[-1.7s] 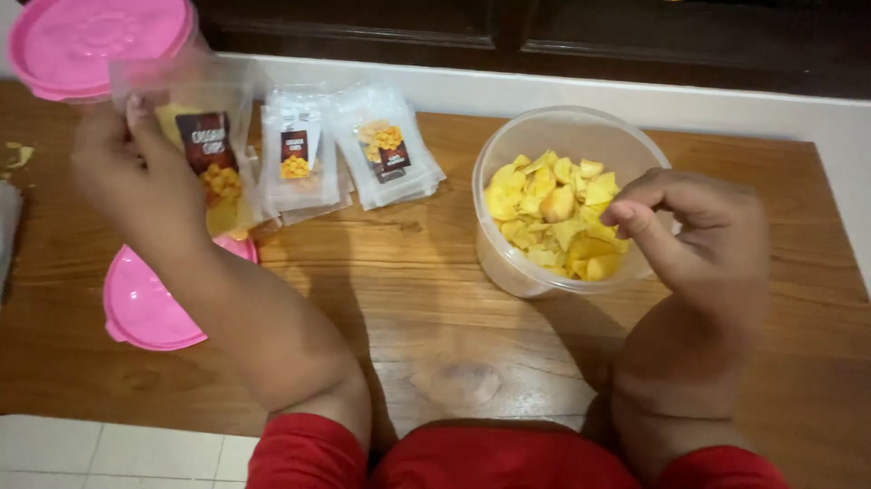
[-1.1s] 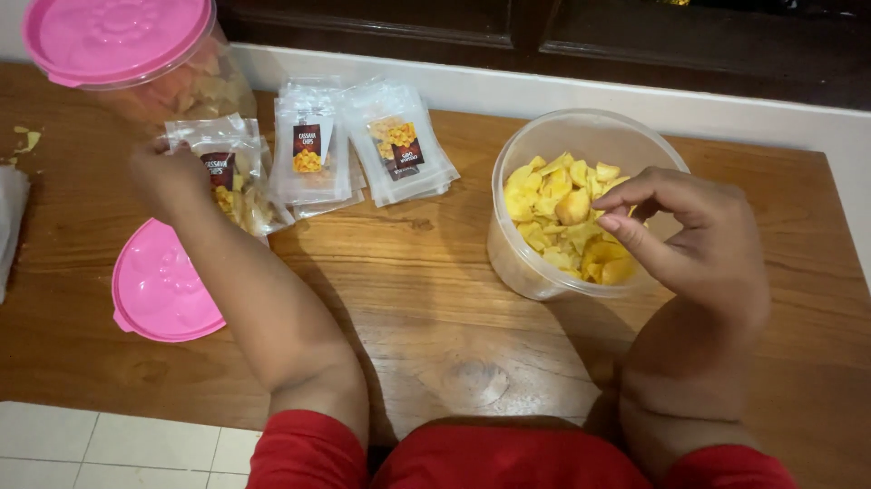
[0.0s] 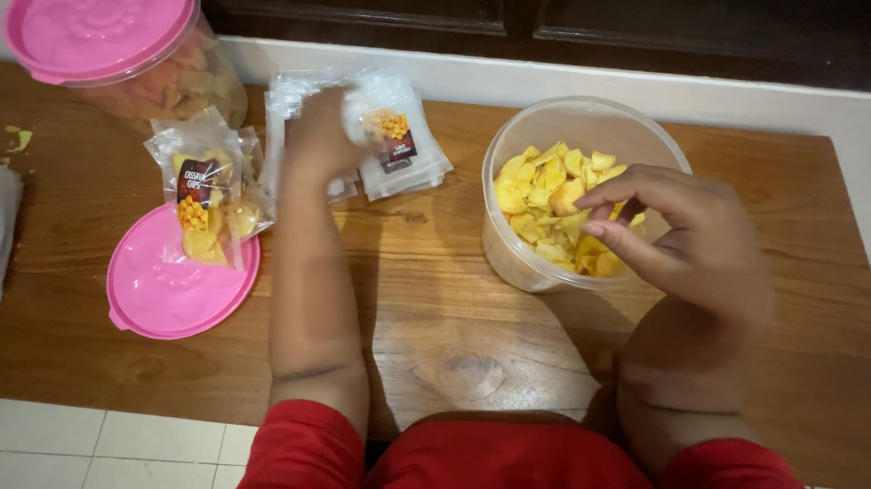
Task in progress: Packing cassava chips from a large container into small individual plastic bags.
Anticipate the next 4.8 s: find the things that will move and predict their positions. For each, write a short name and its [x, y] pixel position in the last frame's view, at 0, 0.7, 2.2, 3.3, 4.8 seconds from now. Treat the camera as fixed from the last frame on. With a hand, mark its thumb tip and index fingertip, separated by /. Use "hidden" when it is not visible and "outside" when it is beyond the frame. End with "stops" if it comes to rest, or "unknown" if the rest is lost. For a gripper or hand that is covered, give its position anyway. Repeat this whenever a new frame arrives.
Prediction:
clear labeled zip bag: [397, 139] [404, 133] [551, 122] [532, 163] [532, 175]
left hand: [393, 148]/[355, 85] [407, 174]/[413, 155] [565, 225]/[539, 184] [547, 219]/[532, 234] [557, 187]/[543, 133]
right hand: [584, 225]/[582, 207] [587, 226]/[584, 209] [552, 240]/[555, 167] [586, 179]/[547, 193] [623, 205]/[633, 200]

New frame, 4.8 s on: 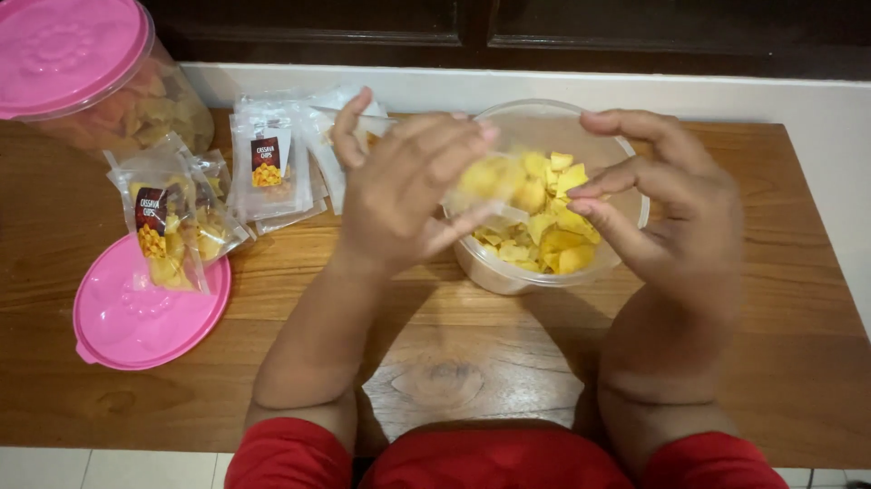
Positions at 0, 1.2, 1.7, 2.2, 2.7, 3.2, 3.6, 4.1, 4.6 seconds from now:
clear labeled zip bag: [449, 170] [471, 184] [475, 182] [475, 185] [323, 125] [372, 131] [434, 157] [451, 156] [452, 163]
large yellow cassava chip: hidden [572, 171] [511, 181] [497, 185] [309, 109] [361, 149] hidden hidden hidden
left hand: [508, 185]/[484, 132] [531, 232]/[502, 125] [530, 217]/[502, 126] [534, 223]/[502, 129] [351, 157]/[268, 62] [432, 175]/[325, 67] [501, 209]/[426, 95] [512, 208]/[447, 98] [511, 212]/[447, 102]
right hand: [570, 198]/[579, 192] [623, 153]/[640, 157] [542, 212]/[565, 213] [589, 183]/[527, 191] [603, 156]/[588, 127] [541, 210]/[537, 152] [554, 225]/[537, 202] [563, 222]/[540, 196] [529, 179]/[529, 149]

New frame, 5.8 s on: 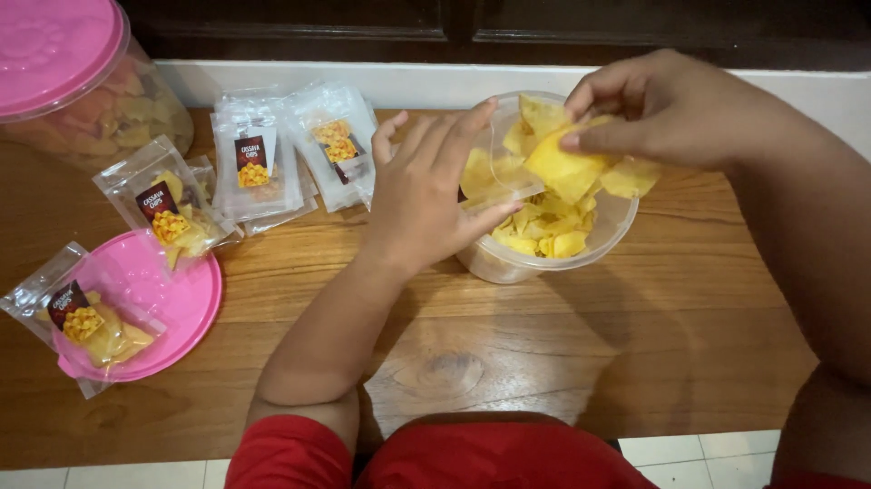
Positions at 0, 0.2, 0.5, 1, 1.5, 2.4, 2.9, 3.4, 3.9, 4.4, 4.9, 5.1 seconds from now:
clear labeled zip bag: [476, 174] [478, 178] [477, 175] [481, 176] [485, 178] [479, 175] [480, 171] [364, 163] [425, 173] [439, 171] [459, 167] [470, 168]
handful of yellow cassava chips: [578, 155] [577, 152] [565, 140] [575, 155] [581, 161] [524, 152] [488, 173] [372, 171] [428, 181] [424, 190] hidden hidden
yellow cassava chip: hidden hidden hidden hidden hidden hidden hidden hidden hidden hidden [571, 107] [549, 121]
left hand: [522, 203]/[493, 105] [527, 204]/[496, 108] [534, 201]/[491, 104] [536, 205]/[499, 110] [542, 214]/[507, 110] [539, 202]/[488, 97] [536, 201]/[487, 94] [321, 180]/[373, 46] [438, 244]/[413, 96] [467, 242]/[419, 93] [502, 195]/[470, 93] [517, 201]/[483, 97]
right hand: [564, 145]/[558, 137] [557, 144]/[554, 137] [543, 134]/[552, 107] [560, 135]/[547, 122] [576, 131]/[539, 122] [536, 107]/[525, 116] [546, 124]/[547, 90] [535, 130]/[519, 106] [493, 186]/[483, 174] [495, 191]/[493, 171] [580, 122]/[576, 105] [561, 133]/[556, 115]

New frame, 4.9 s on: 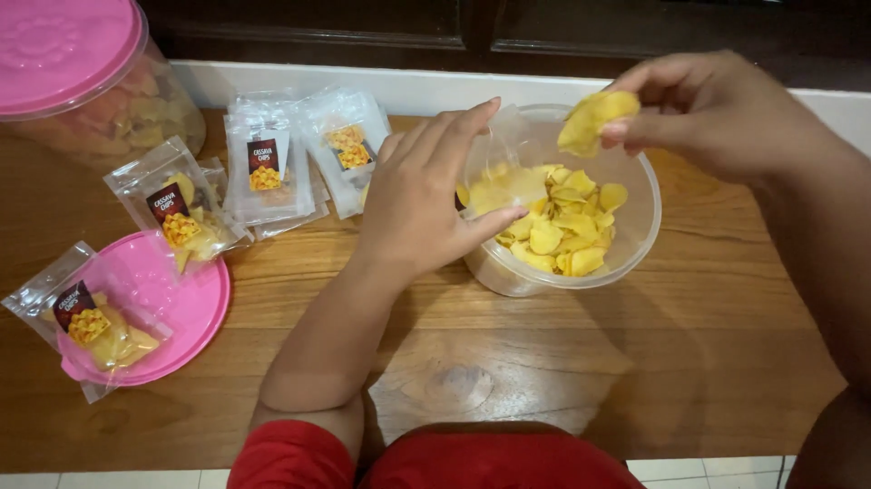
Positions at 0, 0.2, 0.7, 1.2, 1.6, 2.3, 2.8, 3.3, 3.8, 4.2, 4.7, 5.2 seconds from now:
clear labeled zip bag: [482, 179] [492, 180] [494, 170] [428, 133] [447, 145] [498, 174] [505, 166] [510, 192] [613, 214] [596, 215] [536, 242] [523, 252]
yellow cassava chip: [596, 121] [574, 134] [497, 183] hidden hidden hidden hidden hidden hidden hidden hidden hidden
small bunch of cassava chips: hidden hidden hidden hidden [524, 217] [579, 128] [492, 184] hidden hidden hidden hidden hidden
left hand: [524, 208]/[497, 105] [539, 214]/[509, 109] [537, 212]/[496, 94] [480, 172]/[390, 61] [502, 183]/[429, 72] [543, 210]/[507, 104] [551, 209]/[492, 90] [497, 286]/[451, 127] [603, 429]/[599, 209] [569, 377]/[515, 172] [515, 214]/[539, 172] [519, 211]/[545, 185]
right hand: [605, 137]/[601, 118] [586, 147]/[581, 128] [555, 141]/[552, 128] [528, 220]/[522, 173] [527, 234]/[523, 221] [588, 156]/[579, 121] [609, 129]/[601, 126] [553, 226]/[555, 138] [693, 235]/[630, 109] [695, 211]/[635, 93] [579, 226]/[577, 173] [583, 204]/[592, 215]

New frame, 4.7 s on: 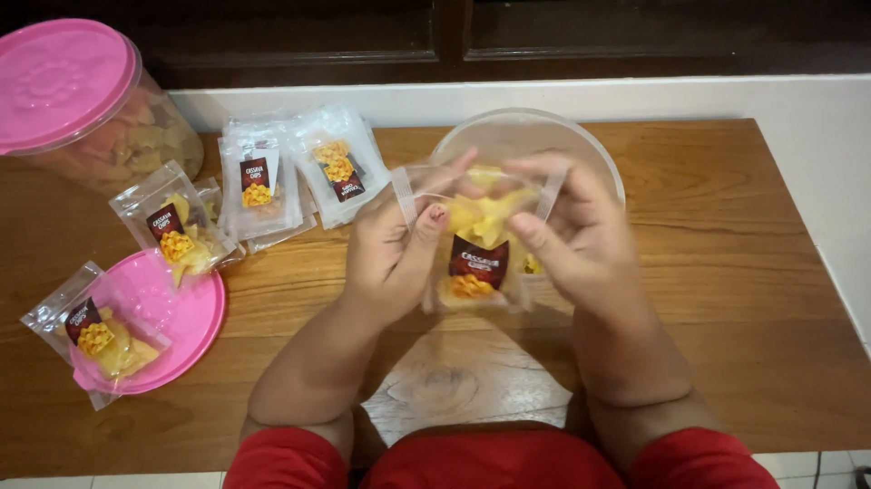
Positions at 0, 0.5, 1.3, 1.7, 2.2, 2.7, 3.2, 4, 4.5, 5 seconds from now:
clear labeled zip bag: [479, 238] [472, 248] [472, 254] [469, 248] [498, 229] [105, 182] [126, 273] stops
left hand: [443, 211]/[471, 171] [447, 207]/[475, 182] [469, 207]/[479, 212] [427, 203]/[468, 183] [449, 203]/[458, 202] [12, 185]/[42, 192] [74, 254]/[54, 267] [261, 190]/[261, 203] [282, 215]/[283, 208] [217, 190]/[222, 180]
right hand: [513, 219]/[511, 170] [519, 199]/[529, 209] [477, 216]/[490, 218] [506, 197]/[513, 200] [552, 181]/[563, 179] [680, 174]/[715, 108] [636, 176]/[655, 118] [662, 202]/[680, 147] [658, 216]/[672, 158] [651, 220]/[671, 162]

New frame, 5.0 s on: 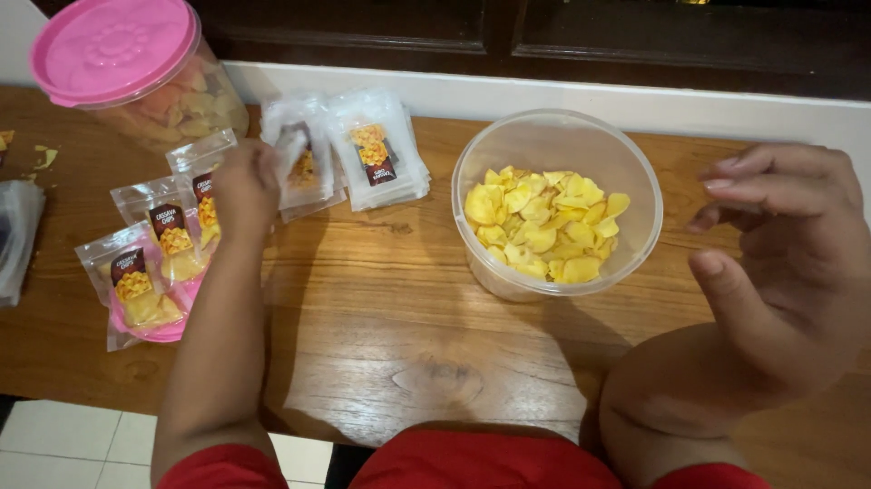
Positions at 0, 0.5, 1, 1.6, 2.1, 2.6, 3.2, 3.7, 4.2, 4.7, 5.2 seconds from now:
empty cassava chips bag: [291, 153] [401, 186] [474, 134] [464, 105] [478, 127] [454, 130] [441, 168] [451, 152] [476, 181] [518, 211] [517, 212]
empty clear bag with white label: [302, 147] [432, 172] [457, 131] [457, 131] [457, 131] [457, 131] [457, 131] [457, 131] [457, 131] hidden hidden
left hand: [260, 162]/[266, 152] [399, 231]/[395, 219] [338, 236]/[361, 220] [550, 254]/[511, 197] [530, 234]/[495, 220] [523, 210]/[512, 222] [511, 218]/[494, 240] [525, 216]/[505, 241] [563, 241]/[538, 149] [524, 215]/[503, 123] [534, 262]/[518, 125]
right hand: [697, 248]/[730, 188] [685, 269]/[710, 199] [649, 203]/[616, 130] [558, 183]/[580, 127] [519, 253]/[517, 175] [530, 223]/[526, 186] [570, 167]/[592, 205] [527, 195]/[500, 186] [521, 252]/[531, 184] [544, 272]/[551, 175] [547, 268]/[550, 178]

